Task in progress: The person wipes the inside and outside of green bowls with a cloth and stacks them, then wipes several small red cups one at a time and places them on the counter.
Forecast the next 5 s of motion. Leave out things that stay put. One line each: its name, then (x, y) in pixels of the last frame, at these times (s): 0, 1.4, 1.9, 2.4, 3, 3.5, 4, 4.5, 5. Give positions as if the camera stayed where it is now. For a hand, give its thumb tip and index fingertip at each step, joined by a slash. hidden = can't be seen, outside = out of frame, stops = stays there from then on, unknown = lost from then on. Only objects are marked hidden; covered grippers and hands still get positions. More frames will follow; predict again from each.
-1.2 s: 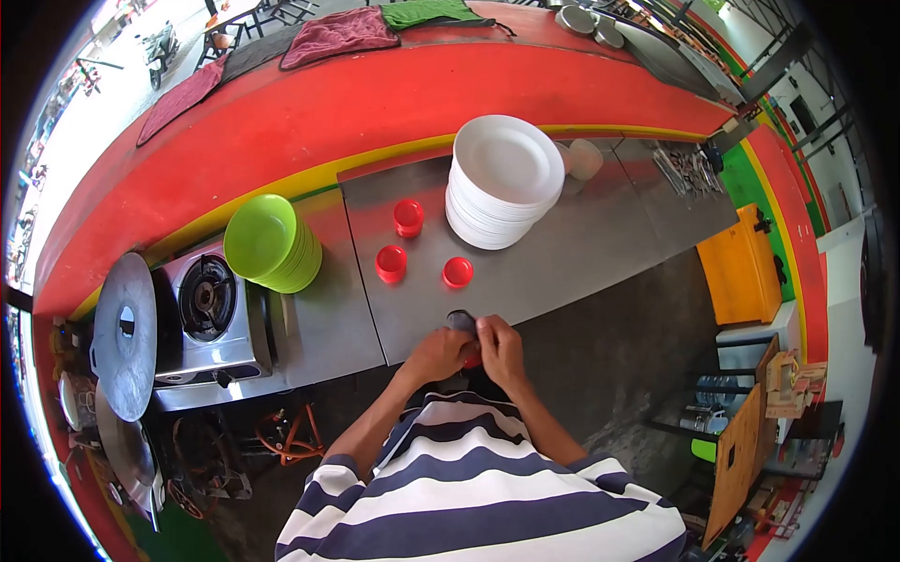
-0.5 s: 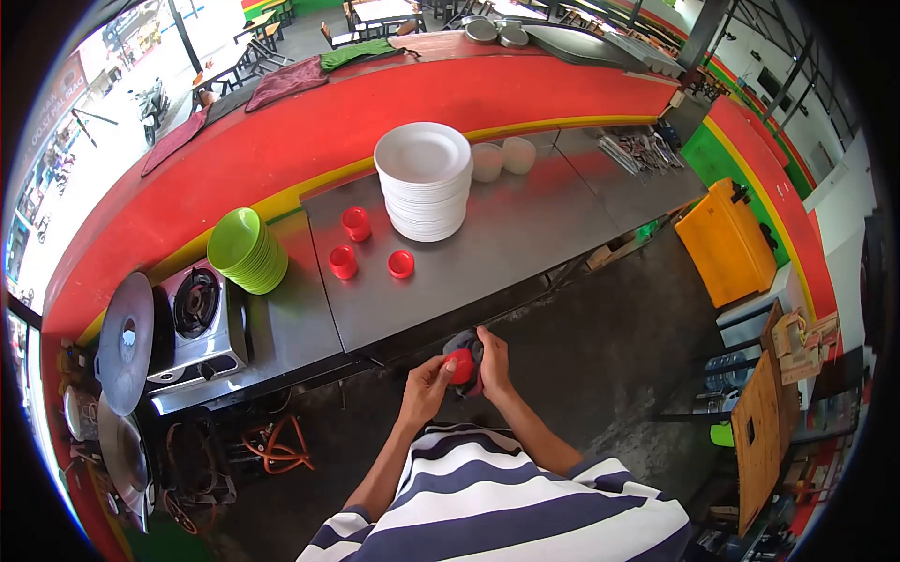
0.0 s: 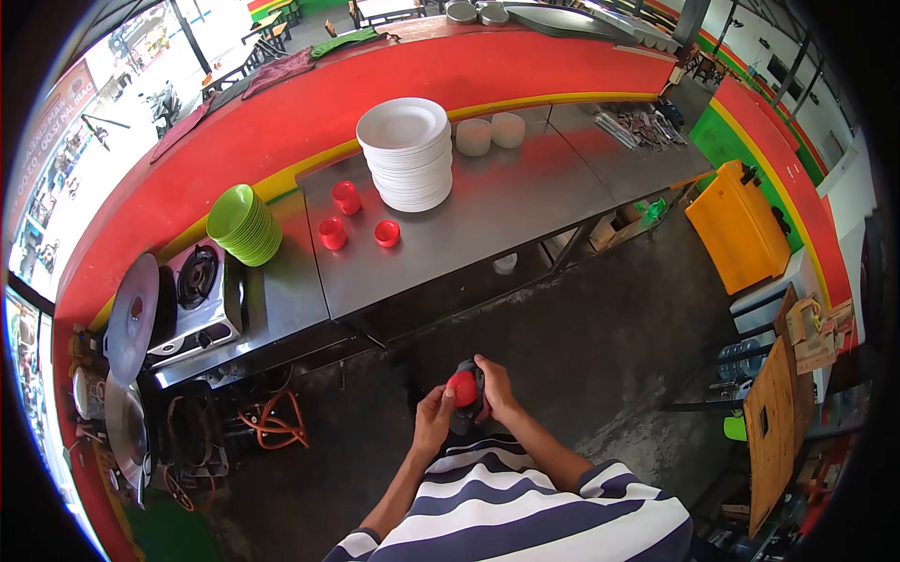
small red cup: (461, 388) (460, 378) (508, 390) (505, 387) (440, 363) (372, 277) (351, 239) (368, 234) (377, 238)
dark grey cloth: (474, 385) (466, 399) (513, 405) (517, 368) (445, 340) (377, 262) (360, 233) (380, 234) (387, 234)
left hand: (453, 389)/(463, 391) (465, 368)/(460, 372) (505, 376)/(507, 381) (495, 385)/(504, 382) (429, 350)/(446, 356) (360, 266)/(380, 272) (343, 232)/(360, 234) (361, 227)/(378, 231) (371, 229)/(387, 235)
right hand: (480, 355)/(468, 369) (466, 347)/(464, 359) (516, 363)/(508, 372) (527, 371)/(513, 372) (454, 351)/(447, 343) (379, 260)/(381, 262) (361, 224)/(363, 234) (382, 224)/(382, 229) (389, 228)/(393, 232)

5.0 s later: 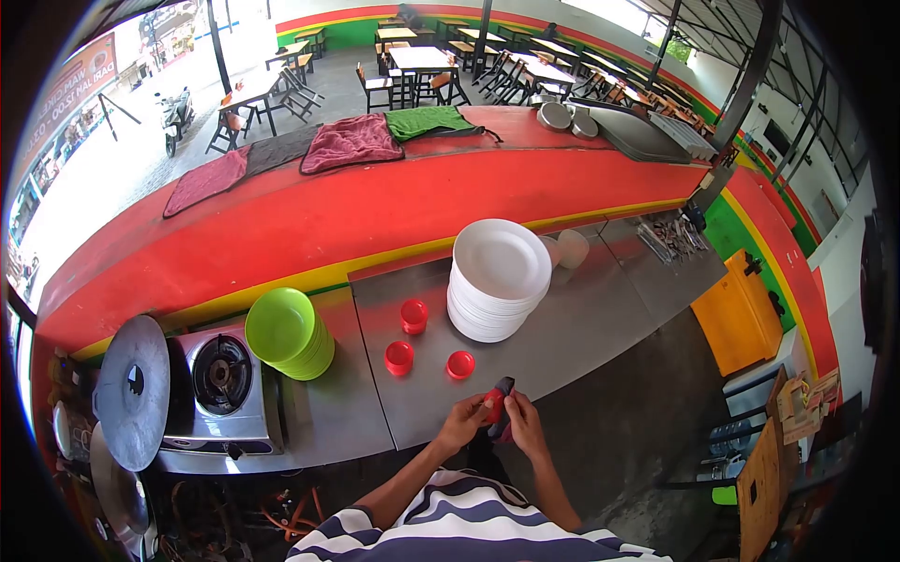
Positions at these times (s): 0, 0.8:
small red cup: (492, 406) (463, 405)
dark grey cloth: (502, 402) (478, 400)
left hand: (490, 399)/(499, 400) (459, 397)/(471, 399)
right hand: (508, 399)/(504, 397) (467, 421)/(477, 400)

